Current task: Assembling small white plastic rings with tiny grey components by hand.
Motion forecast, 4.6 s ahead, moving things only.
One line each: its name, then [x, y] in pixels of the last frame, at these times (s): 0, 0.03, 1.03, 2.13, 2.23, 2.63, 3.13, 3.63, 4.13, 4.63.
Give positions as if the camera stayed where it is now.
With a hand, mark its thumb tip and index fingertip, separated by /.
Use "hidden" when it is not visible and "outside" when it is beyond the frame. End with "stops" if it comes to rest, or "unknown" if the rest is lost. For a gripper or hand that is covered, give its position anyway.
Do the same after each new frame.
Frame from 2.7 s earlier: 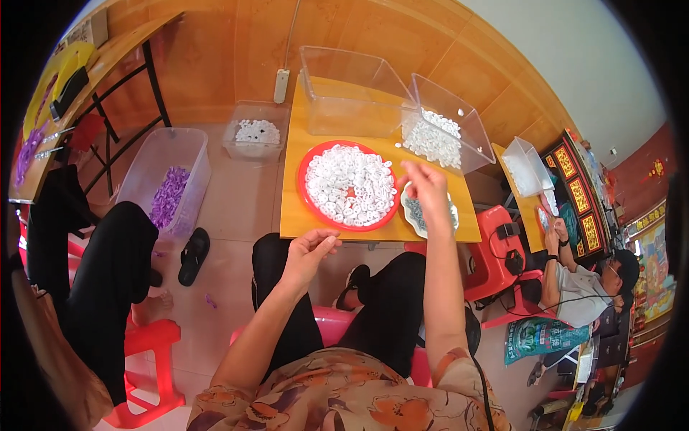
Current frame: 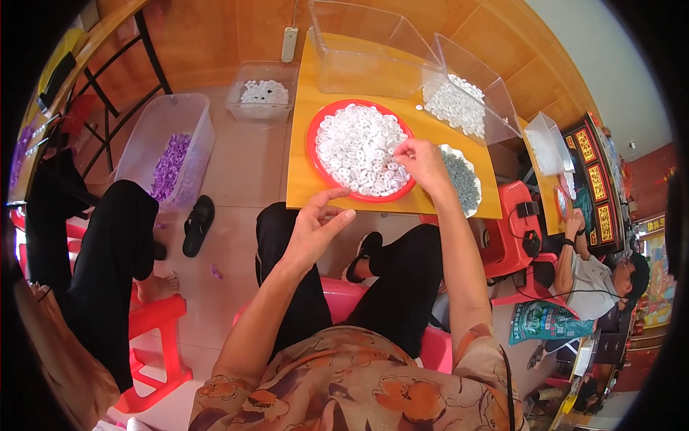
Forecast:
small white plastic ring: [392, 158] [390, 160] [364, 175] [332, 204] [330, 204] [333, 205] [337, 205] [336, 201] [330, 202] [346, 190]
tiny grey metal spring: hidden hidden hidden hidden hidden [464, 185] [442, 182] [345, 202] hidden hidden
left hand: [352, 222]/[346, 199] [351, 222]/[346, 199] [347, 219]/[346, 202] [334, 212]/[339, 209] [332, 210]/[338, 208] [332, 211]/[337, 208] [334, 212]/[339, 209] [334, 213]/[340, 202] [330, 211]/[336, 207] [356, 201]/[358, 202]
right hand: [395, 163]/[397, 157] [395, 166]/[397, 161] [372, 183]/[368, 184] [461, 189]/[464, 188] [460, 190]/[463, 188] [464, 187]/[466, 187] [449, 184]/[448, 182] [352, 209]/[346, 199] [372, 228]/[365, 219] [370, 291]/[364, 289]

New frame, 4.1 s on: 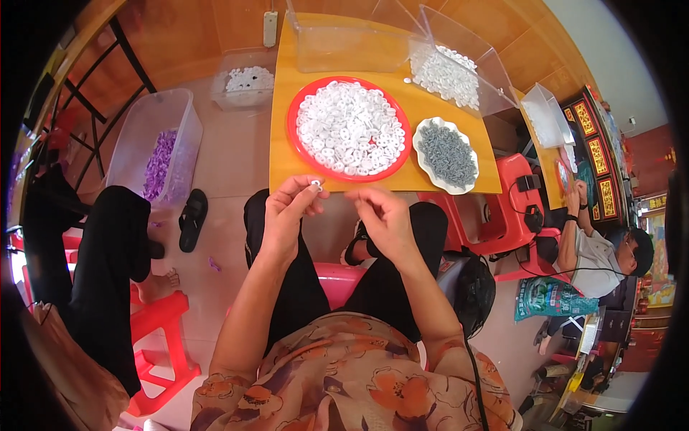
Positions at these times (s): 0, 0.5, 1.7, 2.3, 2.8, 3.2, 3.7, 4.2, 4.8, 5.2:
small white plastic ring: [317, 184] [325, 171] hidden [409, 111] stops
left hand: [314, 195]/[320, 189] [341, 182]/[344, 183] [367, 151]/[371, 144] [358, 137]/[358, 133] [344, 129]/[338, 126] [358, 119]/[355, 114] [347, 144]/[349, 143] [348, 146]/[348, 143] [355, 134]/[351, 128] [353, 146]/[354, 138]
right hand: [360, 210]/[353, 201] [364, 276]/[358, 274] [374, 263]/[374, 263] [376, 261]/[378, 262] [378, 258]/[380, 259] [379, 257]/[380, 258] [380, 258]/[381, 259] [378, 257]/[378, 258] [386, 252]/[382, 248] [381, 254]/[379, 252]

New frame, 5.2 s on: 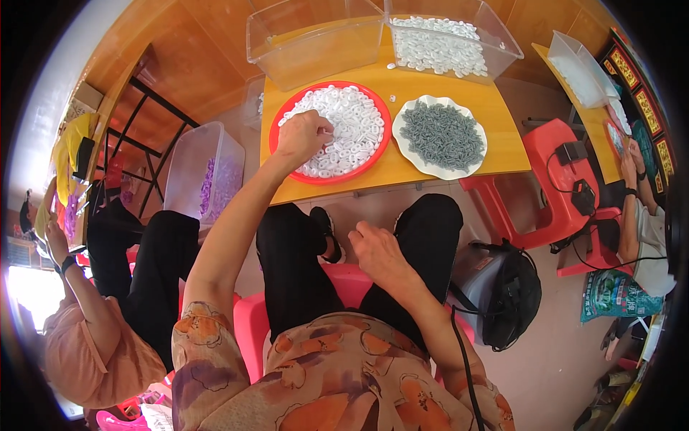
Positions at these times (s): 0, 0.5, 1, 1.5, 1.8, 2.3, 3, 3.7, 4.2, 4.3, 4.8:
tiny grey metal spring: hidden hidden hidden hidden [349, 220] [340, 228] [340, 229] [342, 232] [344, 227] stops
small white plastic ring base: hidden hidden hidden [343, 198] [341, 229] [334, 229] [336, 229] [340, 234] [334, 228] stops
left hand: [326, 148]/[327, 140] [333, 150]/[327, 144] [335, 142]/[330, 141] [336, 206]/[338, 203] [336, 234]/[341, 228] [331, 234]/[336, 216] [332, 234]/[337, 217] [339, 241]/[337, 228] [331, 235]/[327, 218] [333, 235]/[329, 220] [336, 233]/[341, 233]
right hand: [359, 253]/[360, 251] [359, 252]/[359, 250] [359, 251]/[359, 250] [367, 227]/[358, 219] [357, 227]/[351, 215] [347, 235]/[345, 216] [347, 239]/[345, 218] [349, 240]/[348, 214] [350, 233]/[350, 220] [350, 236]/[350, 229] [348, 233]/[348, 233]

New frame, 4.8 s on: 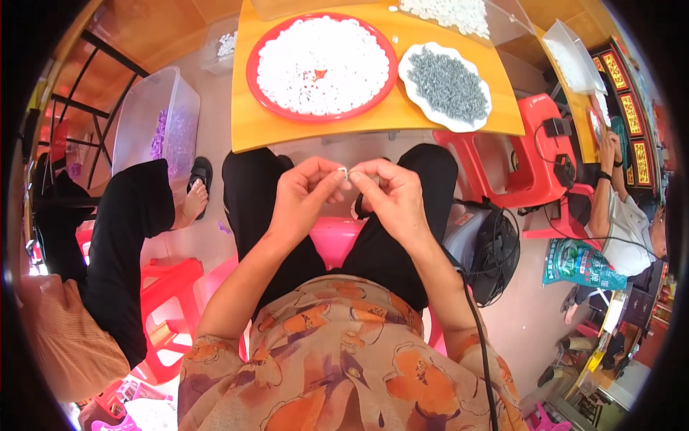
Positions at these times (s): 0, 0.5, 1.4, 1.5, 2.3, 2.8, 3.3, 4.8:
tiny grey metal spring: [348, 172] [340, 166] [272, 125] [270, 125] [276, 128] [277, 129] hidden hidden
small white plastic ring base: [342, 171] [335, 166] [269, 125] [268, 126] [274, 128] [275, 129] [276, 132] [285, 144]
small white plastic ring cap: hidden hidden hidden [325, 68] [282, 117] [281, 121] [278, 125] [287, 143]
left hand: [340, 183]/[345, 182] [333, 180]/[338, 177] [265, 136]/[274, 133] [264, 135]/[274, 134] [270, 138]/[279, 134] [273, 140]/[280, 137] [274, 143]/[277, 144] [291, 161]/[300, 137]
right hand: [357, 182]/[354, 183] [354, 179]/[349, 179] [329, 76]/[338, 74] [331, 79]/[339, 77] [286, 128]/[278, 117] [286, 132]/[282, 121] [288, 136]/[283, 127] [287, 159]/[284, 173]

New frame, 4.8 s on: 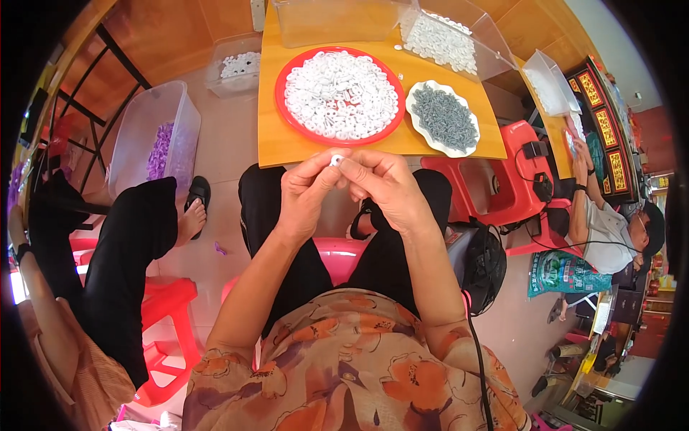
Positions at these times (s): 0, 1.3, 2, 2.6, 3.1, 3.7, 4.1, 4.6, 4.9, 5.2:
small white plastic ring base: [336, 161] hidden [287, 139] [292, 146] [354, 211] hidden hidden hidden hidden hidden
small white plastic ring cap: [337, 159] hidden [287, 139] [292, 146] [354, 211] hidden hidden hidden hidden hidden
left hand: [337, 176]/[343, 157] [278, 151]/[283, 152] [278, 144]/[298, 137] [293, 161]/[309, 145] [317, 171]/[337, 158] [321, 189]/[323, 160] [327, 177]/[328, 154] [339, 190]/[331, 183] [350, 193]/[341, 188] [346, 194]/[340, 186]
right hand: [343, 171]/[336, 184] [286, 156]/[286, 153] [298, 148]/[291, 160] [307, 160]/[301, 179] [363, 223]/[360, 240] [401, 173]/[390, 176] [344, 269]/[344, 261] [347, 267]/[348, 258] [353, 258]/[354, 252] [371, 214]/[373, 212]

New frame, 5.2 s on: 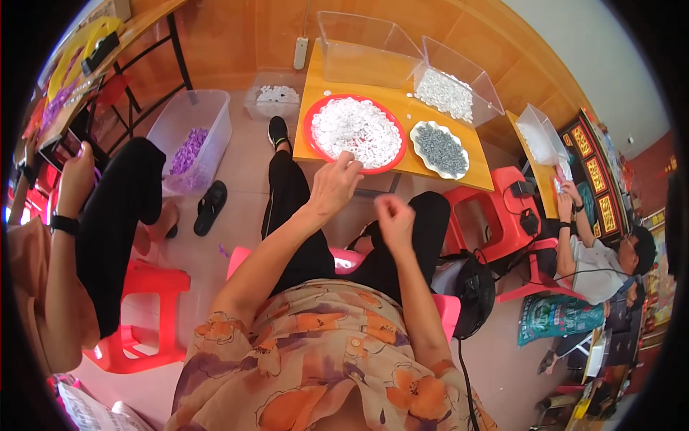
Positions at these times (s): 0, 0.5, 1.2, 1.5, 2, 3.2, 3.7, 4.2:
small white plastic ring: hidden hidden [358, 143] [358, 159] [358, 163] [377, 172] [367, 186] [369, 189]
tiny grey metal spring: hidden hidden hidden hidden hidden [398, 170] [374, 187] [374, 190]
left hand: [360, 186]/[356, 178] [354, 210]/[358, 189] [356, 184]/[353, 169] [354, 170]/[360, 164] [354, 169]/[358, 173] [373, 182]/[378, 177] [362, 196]/[369, 192] [362, 198]/[369, 194]
right hand: [376, 211]/[377, 212] [357, 151]/[359, 148] [362, 150]/[364, 153] [361, 170]/[355, 176] [415, 162]/[415, 163] [407, 176]/[407, 174] [379, 195]/[384, 187] [378, 200]/[383, 192]

